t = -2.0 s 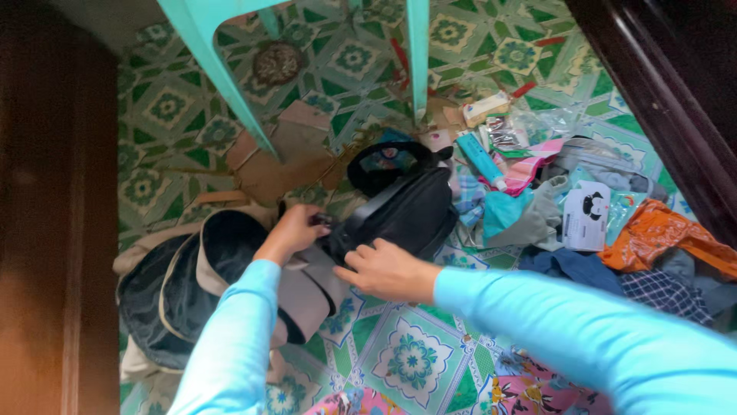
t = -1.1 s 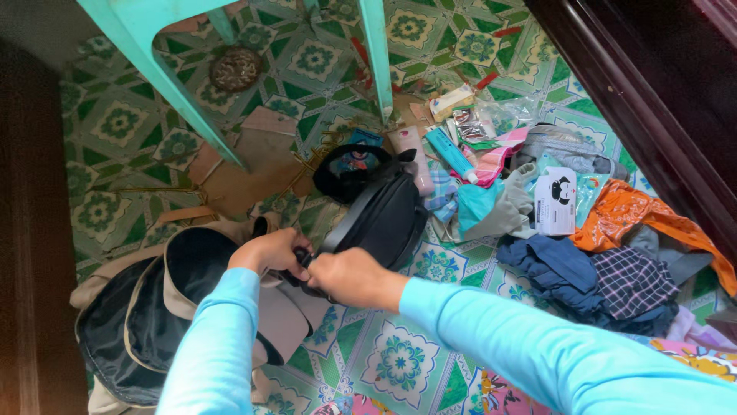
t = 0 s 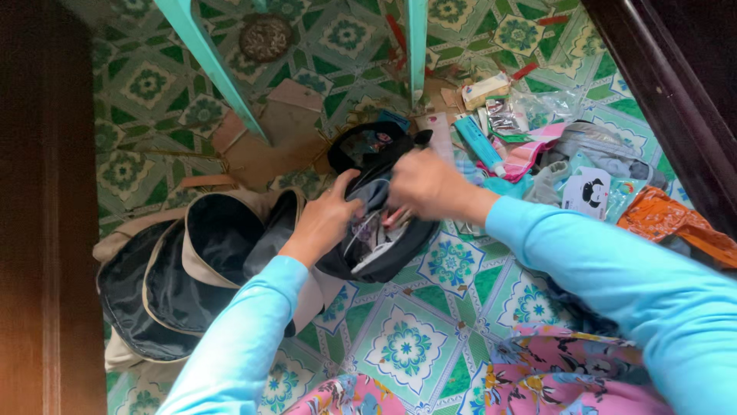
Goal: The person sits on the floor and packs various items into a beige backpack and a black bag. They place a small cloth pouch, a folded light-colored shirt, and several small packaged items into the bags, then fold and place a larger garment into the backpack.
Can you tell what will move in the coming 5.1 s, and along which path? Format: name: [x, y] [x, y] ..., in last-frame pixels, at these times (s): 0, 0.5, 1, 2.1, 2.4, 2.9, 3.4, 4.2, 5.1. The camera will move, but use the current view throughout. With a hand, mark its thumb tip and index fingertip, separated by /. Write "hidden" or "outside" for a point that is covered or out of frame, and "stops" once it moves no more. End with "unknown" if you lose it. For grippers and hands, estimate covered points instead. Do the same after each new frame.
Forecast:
black shoulder bag: [380, 225] [386, 227] [381, 230] [380, 217] [383, 218] [376, 228] [374, 228] [448, 196] [414, 224]
blue plaid handkerchief: [469, 171] [469, 171] [469, 171] [469, 171] [469, 171] [469, 171] [469, 171] [470, 174] [468, 146]
left hand: [344, 216]/[361, 200] [329, 206]/[352, 190] [338, 221]/[353, 214] [329, 223]/[350, 205] [324, 226]/[352, 211] [323, 223]/[352, 208] [324, 224]/[353, 204] [411, 194]/[435, 181] [463, 169]/[455, 136]
right hand: [406, 202]/[406, 191] [453, 288]/[450, 279] [397, 226]/[386, 208] [364, 248]/[350, 226] [370, 243]/[368, 225] [409, 261]/[375, 239] [428, 245]/[380, 236] [506, 184]/[490, 171] [505, 130]/[488, 129]

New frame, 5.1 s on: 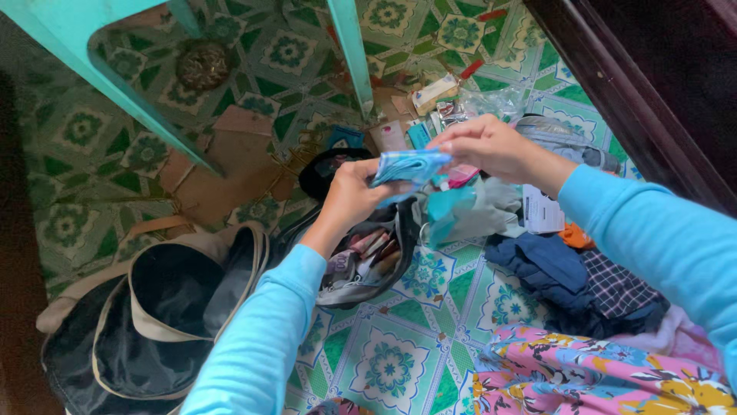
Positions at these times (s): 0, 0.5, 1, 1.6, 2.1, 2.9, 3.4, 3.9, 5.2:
blue plaid handkerchief: [409, 169] [386, 166] [364, 210] [353, 171] [341, 162] [422, 255] hidden hidden [438, 289]
small pale pink packet: [340, 265] [340, 265] [340, 265] [340, 265] [340, 265] [342, 264] [363, 236] [380, 250] [370, 246]
left hand: [407, 194]/[396, 160] [381, 172]/[387, 169] [320, 144]/[339, 154] [325, 171]/[332, 159] [316, 166]/[303, 142] [340, 259]/[341, 245] [356, 241]/[356, 226] [373, 262]/[369, 256] [368, 260]/[364, 249]
right hand: [444, 150]/[428, 149] [426, 137]/[396, 137] [407, 211]/[372, 189] [379, 162]/[366, 154] [368, 148]/[362, 130] [421, 254]/[385, 242] [455, 292]/[425, 288] [453, 290]/[418, 287] [452, 285]/[416, 281]

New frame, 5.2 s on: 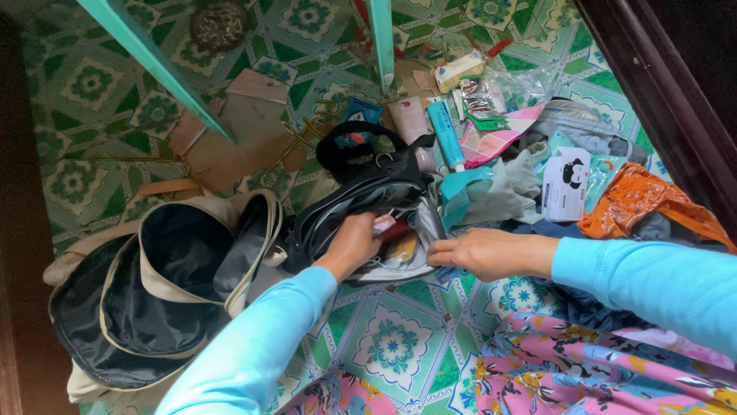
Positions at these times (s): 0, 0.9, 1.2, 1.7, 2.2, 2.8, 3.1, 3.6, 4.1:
blue plaid handkerchief: [451, 271] [466, 182] [463, 167] [430, 181] [384, 249] [384, 249] [386, 247] [389, 244] [401, 224]
small pale pink packet: [383, 224] [393, 231] [396, 229] [396, 245] hidden hidden hidden hidden hidden
left hand: [380, 238]/[376, 226] [389, 245]/[384, 218] [396, 232]/[387, 221] [390, 258]/[385, 237] [410, 273]/[412, 260] [410, 284]/[399, 262] [402, 278]/[390, 251] [372, 243]/[374, 242] [377, 249]/[373, 248]
right hand: [468, 267]/[431, 261] [472, 184]/[447, 160] [467, 166]/[451, 147] [435, 185]/[429, 155] [410, 242]/[388, 236] [416, 238]/[387, 235] [414, 234]/[414, 230] [409, 230]/[407, 226] [436, 207]/[423, 201]

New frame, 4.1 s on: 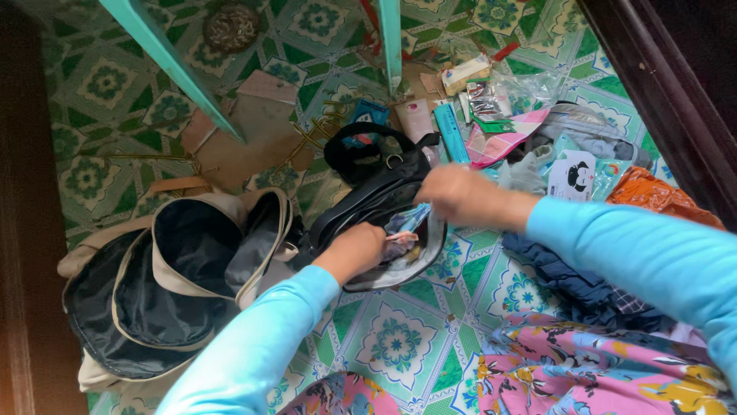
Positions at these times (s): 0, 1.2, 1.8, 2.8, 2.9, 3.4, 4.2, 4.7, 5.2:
black shoulder bag: [378, 221] [387, 235] [387, 235] [387, 235] [387, 235] [368, 225] stops
pink plaid handkerchief: [504, 138] [437, 154] [408, 145] [405, 148] [415, 139] [383, 237] [367, 245] [376, 267] [389, 233]
left hand: [380, 247]/[376, 247] [412, 156]/[413, 146] [398, 157]/[389, 115] [380, 172]/[381, 148] [389, 197]/[388, 167] [375, 281]/[386, 268] [389, 281]/[376, 276] [363, 271]/[363, 265] [389, 251]/[371, 216]
right hand: [438, 206]/[426, 201] [452, 114]/[434, 102] [433, 153]/[410, 122] [407, 150]/[388, 145] [407, 151]/[396, 135] [408, 225]/[385, 219] [393, 241]/[373, 231] [390, 267]/[382, 251] [447, 256]/[442, 240]

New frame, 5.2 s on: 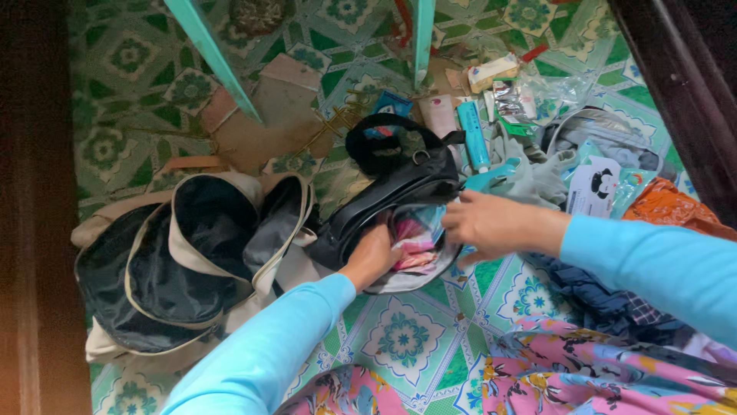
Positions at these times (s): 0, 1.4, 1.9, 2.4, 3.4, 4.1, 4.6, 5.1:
black shoulder bag: [389, 221] [400, 221] [397, 215] [401, 216] [391, 228] [387, 227] [393, 233] [403, 235]
blue plaid handkerchief: [424, 219] [424, 219] [463, 213] [465, 216] hidden hidden hidden hidden
pink plaid handkerchief: [411, 240] [411, 240] [411, 240] [404, 247] [392, 259] hidden hidden hidden
left hand: [401, 251]/[385, 214] [419, 256]/[413, 241] [443, 247]/[438, 236] [430, 238]/[441, 230] [357, 291]/[359, 285] [351, 287]/[351, 281] [349, 295]/[348, 284] [379, 227]/[390, 207]
right hand: [464, 259]/[459, 243] [474, 249]/[458, 241] [481, 246]/[468, 241] [475, 255]/[463, 240] [395, 254]/[393, 249] [392, 270]/[390, 262] [479, 217]/[461, 211] [466, 260]/[453, 251]

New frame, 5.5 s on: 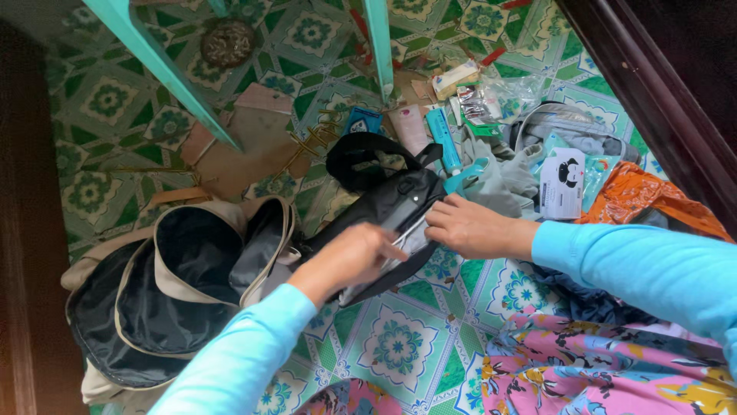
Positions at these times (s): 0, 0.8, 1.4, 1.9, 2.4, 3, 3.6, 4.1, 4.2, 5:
black shoulder bag: [382, 234] [351, 249] [351, 249] [351, 249] [351, 249] [391, 229] [402, 224] [266, 148] [246, 153] [287, 152]
beige backpack: [181, 294] [181, 294] [170, 314] [195, 296] [173, 305] [193, 278] stops
gray and teal cloth: [495, 182] [495, 182] [495, 182] [495, 182] [495, 182] [495, 182] [495, 182] [489, 185] [483, 186] [494, 157]
left hand: [379, 262]/[404, 251] [220, 213]/[167, 177] [215, 253]/[189, 236] [184, 272]/[111, 255] [282, 247]/[249, 220] [382, 265]/[373, 216] [387, 247]/[371, 229] [257, 141]/[246, 146] [249, 138]/[230, 145] [410, 171]/[377, 121]
right hand: [444, 241]/[433, 234] [363, 226]/[334, 207] [323, 271]/[299, 257] [330, 268]/[281, 269] [337, 265]/[312, 250] [539, 145]/[526, 127] [527, 161]/[515, 145] [489, 207]/[501, 157] [486, 207]/[493, 153] [504, 125]/[495, 118]

